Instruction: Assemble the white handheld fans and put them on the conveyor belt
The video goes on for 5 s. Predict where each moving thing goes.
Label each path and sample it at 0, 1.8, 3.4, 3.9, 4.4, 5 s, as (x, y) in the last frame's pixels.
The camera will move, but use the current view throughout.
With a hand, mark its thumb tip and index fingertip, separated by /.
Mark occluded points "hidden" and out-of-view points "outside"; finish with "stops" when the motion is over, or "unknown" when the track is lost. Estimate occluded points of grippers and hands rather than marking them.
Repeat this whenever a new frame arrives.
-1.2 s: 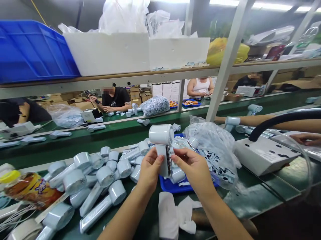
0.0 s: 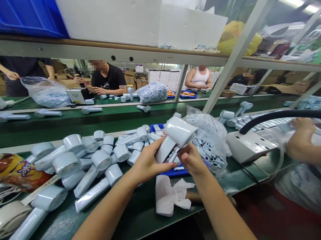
white handheld fan: (174, 140) (159, 136) (173, 117) stops
white handheld fan: (144, 108) (144, 108) (157, 105) (158, 112) (139, 102) (152, 138)
mallet with cloth-wrapped head: (176, 196) (186, 169) hidden hidden (182, 195) (182, 195)
left hand: (177, 167)/(173, 141) (149, 137)/(161, 135) (159, 106)/(158, 104) (161, 110)/(160, 110) (147, 95)/(146, 105) (150, 130)/(158, 132)
right hand: (184, 157)/(171, 139) (183, 185)/(182, 189) unknown

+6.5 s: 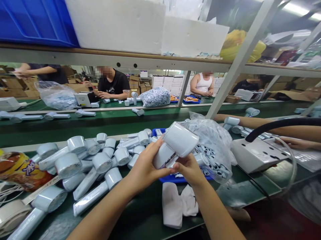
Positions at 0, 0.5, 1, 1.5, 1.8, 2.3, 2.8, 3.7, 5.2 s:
white handheld fan: (174, 147) (184, 154) (175, 145) (167, 142) (169, 141) (170, 140) (164, 141) (173, 143) (158, 145)
left hand: (175, 170)/(170, 141) (181, 179)/(178, 153) (177, 173)/(170, 148) (174, 163)/(165, 144) (170, 160)/(162, 143) (170, 162)/(162, 144) (170, 154)/(163, 145) (176, 166)/(170, 146) (153, 140)/(169, 148)
right hand: (174, 164)/(167, 150) (188, 176)/(165, 144) (168, 169)/(168, 155) (170, 151)/(176, 164) (171, 152)/(172, 162) (168, 155)/(170, 157) (171, 148)/(174, 161) (177, 158)/(171, 146) (197, 212)/(190, 203)

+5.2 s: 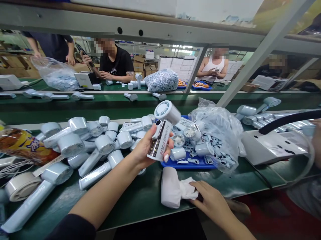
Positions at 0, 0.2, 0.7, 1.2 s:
mallet with cloth-wrapped head: (181, 189) (174, 188) (182, 185) (173, 186)
left hand: (157, 124)/(174, 134) (157, 126)/(171, 134) (157, 127)/(171, 131) (168, 135)/(169, 130)
right hand: (194, 194)/(188, 186) (184, 194)/(181, 184) (188, 192)/(184, 182) (178, 153)/(180, 155)

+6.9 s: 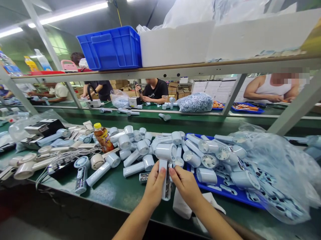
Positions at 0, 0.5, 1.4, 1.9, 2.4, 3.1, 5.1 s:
white handheld fan: (166, 167) (163, 164) (167, 162) (162, 163) (165, 164) hidden (201, 123)
mallet with cloth-wrapped head: (196, 205) (196, 205) (196, 205) (210, 201) (209, 191) (198, 193) hidden
left hand: (164, 165)/(167, 164) (161, 165)/(164, 156) (177, 181)/(171, 166) (161, 159)/(165, 164) (163, 162)/(168, 163) unknown
right hand: (171, 168)/(175, 181) (168, 167)/(176, 180) (186, 183)/(177, 161) (215, 215)/(212, 211) (198, 200)/(198, 211) (202, 205)/(199, 219) unknown

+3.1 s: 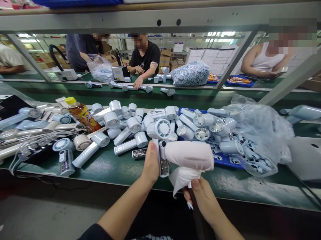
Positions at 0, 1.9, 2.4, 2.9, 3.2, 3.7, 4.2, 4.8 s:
white handheld fan: (168, 92) (168, 92) (170, 95) (164, 73) (145, 126) (157, 142) (160, 141) (165, 145)
mallet with cloth-wrapped head: (189, 165) hidden hidden (208, 181) stops

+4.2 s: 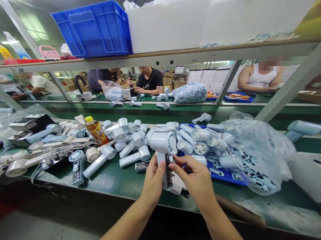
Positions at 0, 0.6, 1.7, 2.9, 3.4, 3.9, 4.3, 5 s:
white handheld fan: (164, 155) (166, 158) (172, 159) (165, 156) (162, 155) (169, 159) (173, 163) (167, 139)
left hand: (163, 160)/(163, 152) (178, 180)/(167, 155) (177, 183)/(171, 157) (171, 176)/(163, 156) (172, 178)/(159, 156) (174, 181)/(166, 158) (176, 188)/(172, 165) (167, 158)/(163, 138)
right hand: (170, 163)/(171, 159) (171, 170)/(177, 167) (172, 175)/(180, 184) (171, 166)/(177, 179) (167, 164)/(175, 175) (173, 173)/(173, 168) (175, 177)/(163, 165) (165, 149)/(170, 158)

